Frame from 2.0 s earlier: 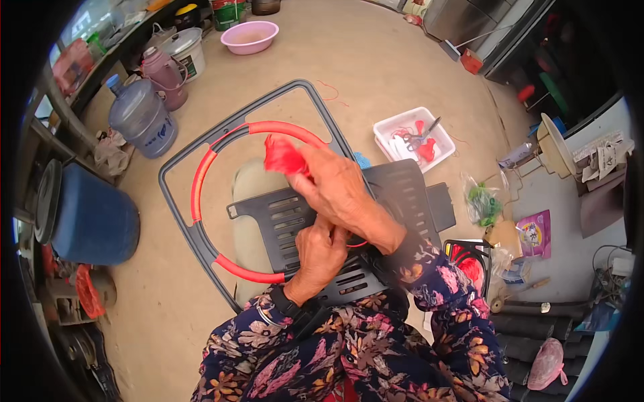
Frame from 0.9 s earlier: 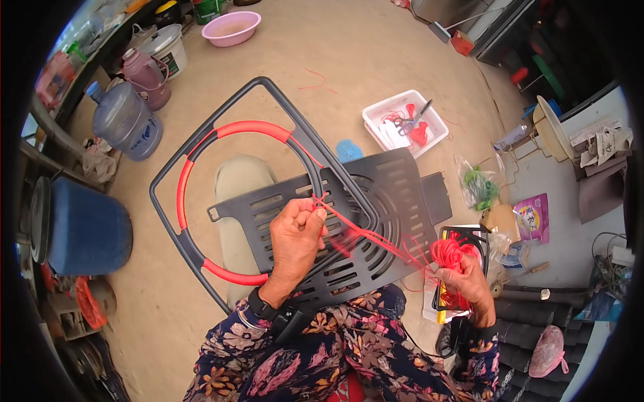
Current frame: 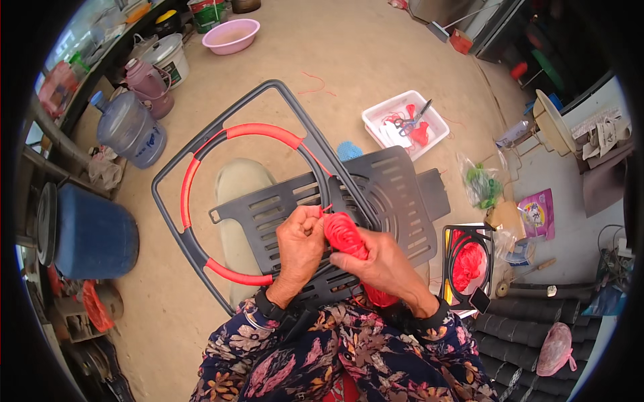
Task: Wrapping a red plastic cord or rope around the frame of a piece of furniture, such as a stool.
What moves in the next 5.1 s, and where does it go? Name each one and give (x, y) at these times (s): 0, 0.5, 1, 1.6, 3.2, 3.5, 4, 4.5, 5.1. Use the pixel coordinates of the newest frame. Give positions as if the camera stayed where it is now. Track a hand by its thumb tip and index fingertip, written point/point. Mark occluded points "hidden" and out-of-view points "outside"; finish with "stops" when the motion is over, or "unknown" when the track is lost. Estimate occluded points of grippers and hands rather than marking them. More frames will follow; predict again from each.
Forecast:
black plastic frame with red-wrapped ring: (260, 201) (259, 199) (258, 200) (263, 201) (268, 204) (268, 205) (258, 200) (266, 164) (269, 161)
bundle of red plastic cord: (358, 253) (388, 210) (397, 211) (402, 226) (412, 238) (411, 242) (398, 245) (396, 267) (373, 237)
left hand: (327, 215)/(325, 212) (333, 216)/(329, 209) (333, 217)/(329, 203) (333, 219)/(335, 212) (323, 211)/(342, 225) (325, 214)/(338, 234) (317, 221)/(322, 241) (336, 199)/(326, 217) (354, 210)/(337, 221)
right hand: (337, 258)/(340, 242) (365, 208)/(370, 216) (384, 203)/(386, 212) (390, 222)/(394, 231) (402, 234)/(406, 241) (398, 241)/(403, 246) (385, 243)/(389, 246) (398, 254)/(390, 253) (362, 227)/(373, 215)

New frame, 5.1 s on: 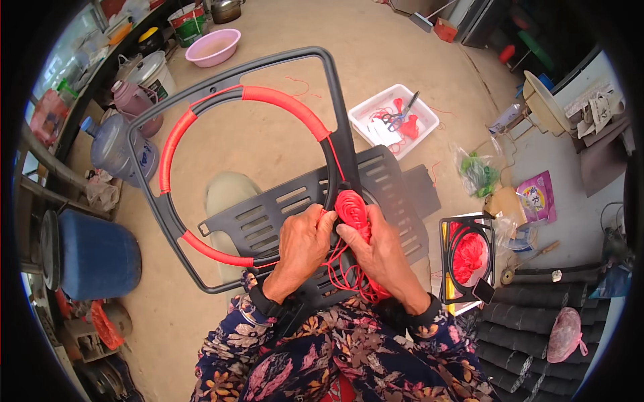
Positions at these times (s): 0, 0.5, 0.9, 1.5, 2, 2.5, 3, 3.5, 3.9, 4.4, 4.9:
black plastic frame with red-wrapped ring: (250, 173) (248, 179) (247, 181) (248, 183) (249, 183) (256, 185) (263, 186) (266, 188) (264, 191) (262, 193) (260, 197)
bundle of red plastic cord: (358, 239) (361, 252) (353, 255) (337, 231) (348, 232) (348, 237) (340, 219) (334, 218) (303, 204) (327, 170) (509, 231)
left hand: (336, 213)/(322, 225) (335, 213)/(324, 224) (334, 213)/(324, 223) (335, 214)/(324, 225) (335, 218)/(321, 228) (341, 229)/(331, 234) (344, 230)/(332, 236) (338, 227)/(332, 228) (339, 229)/(332, 231) (341, 227)/(328, 233) (335, 220)/(327, 232)
right hand: (346, 230)/(357, 217) (360, 247)/(370, 235) (353, 241)/(364, 231) (346, 219)/(343, 200) (360, 178)/(364, 191) (343, 191)/(348, 199) (365, 152)/(359, 154) (318, 198)/(332, 191) (297, 197)/(300, 184) (332, 141)/(322, 136) (555, 172)/(519, 164)

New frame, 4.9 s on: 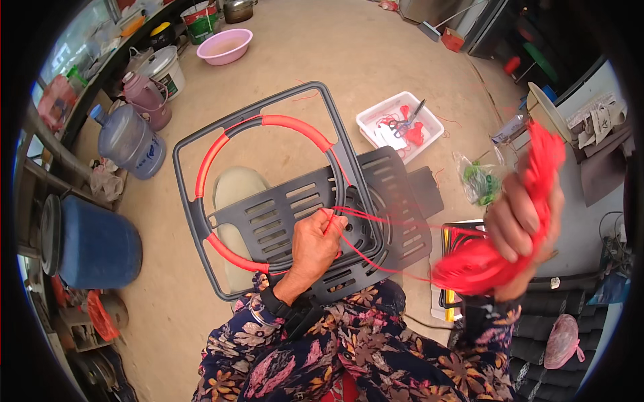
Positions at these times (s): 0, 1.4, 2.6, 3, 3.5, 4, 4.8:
black plastic frame with red-wrapped ring: (272, 193) (276, 192) (274, 191) (276, 193) (277, 193) (272, 192) (253, 186)
bundle of red plastic cord: (513, 226) (390, 280) (414, 269) (422, 269) (441, 277) (381, 302) (355, 224)
right hand: (554, 172)/(522, 164) (373, 279)/(372, 261) (399, 266)/(404, 265) (410, 264)/(414, 261) (441, 263)/(432, 249) (390, 311)/(379, 285) (353, 236)/(366, 220)

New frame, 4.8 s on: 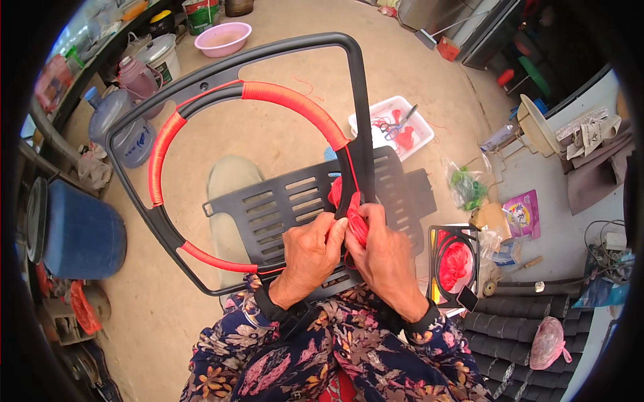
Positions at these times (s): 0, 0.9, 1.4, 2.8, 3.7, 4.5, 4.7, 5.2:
black plastic frame with red-wrapped ring: (252, 176) (259, 184) (265, 185) (267, 190) (264, 186) (245, 188) stops
bundle of red plastic cord: (352, 219) (355, 236) (346, 234) (301, 152) (453, 278) (348, 216) (352, 215) (373, 231)
left hand: (345, 216)/(331, 230) (340, 219)/(328, 231) (348, 230)/(334, 240) (345, 230)/(329, 240) (330, 201)/(337, 212) (327, 203)/(318, 225) (329, 204)/(317, 226) (331, 207)/(317, 227)
right hand: (350, 231)/(363, 215) (392, 184)/(386, 184) (340, 196)/(350, 205) (294, 125)/(290, 120) (455, 265)/(449, 266) (333, 208)/(350, 183) (343, 222)/(360, 195) (377, 236)/(389, 218)

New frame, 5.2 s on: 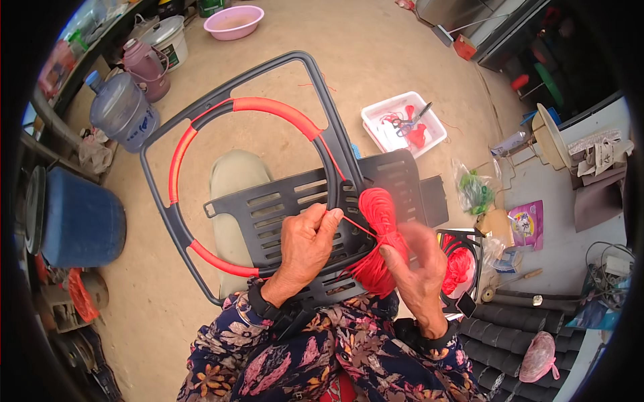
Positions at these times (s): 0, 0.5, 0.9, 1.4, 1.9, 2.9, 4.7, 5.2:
black plastic frame with red-wrapped ring: (252, 184) (241, 181) (244, 181) (251, 186) (261, 185) (268, 196) (261, 192) (254, 188)
bundle of red plastic cord: (382, 241) (341, 232) (340, 221) (346, 235) (339, 222) (308, 207) (504, 289) (412, 267)
left hand: (340, 211)/(324, 230) (339, 210)/(326, 226) (341, 216)/(326, 231) (342, 222)/(326, 234) (348, 235)/(335, 242) (344, 231)/(335, 236) (332, 206)/(331, 223) (343, 218)/(319, 239)
right hand: (386, 246)/(401, 229) (343, 224)/(350, 212) (354, 224)/(358, 202) (362, 189)/(360, 192) (327, 183)/(334, 184) (296, 198)/(307, 180) (535, 285)/(531, 278) (431, 255)/(414, 243)

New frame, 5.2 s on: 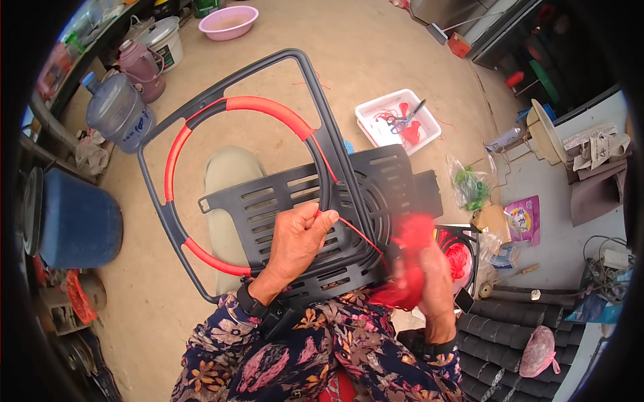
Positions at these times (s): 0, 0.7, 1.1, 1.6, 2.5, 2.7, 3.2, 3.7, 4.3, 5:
black plastic frame with red-wrapped ring: (248, 184) (232, 184) (223, 181) (229, 185) (241, 187) (243, 187) (240, 183) (256, 190) (258, 194) (246, 199)
bundle of red plastic cord: (408, 261) (357, 250) (342, 246) (340, 244) (336, 251) (334, 253) (329, 214) (319, 208) (295, 196) (463, 265)
left hand: (337, 213)/(313, 234) (333, 217)/(316, 233) (332, 217)/(317, 232) (330, 216)/(315, 230) (330, 226)/(318, 233) (333, 231)/(322, 237) (336, 234)/(318, 245) (339, 229)/(311, 244) (332, 233)/(323, 237) (302, 193)/(303, 210)
right hand: (426, 249)/(410, 238) (357, 254)/(364, 233) (339, 245)/(343, 228) (343, 245)/(348, 219) (339, 188)/(340, 204) (326, 213)/(332, 216) (314, 169)/(318, 170) (361, 132)/(357, 133) (283, 192)/(279, 164) (477, 248)/(471, 245)

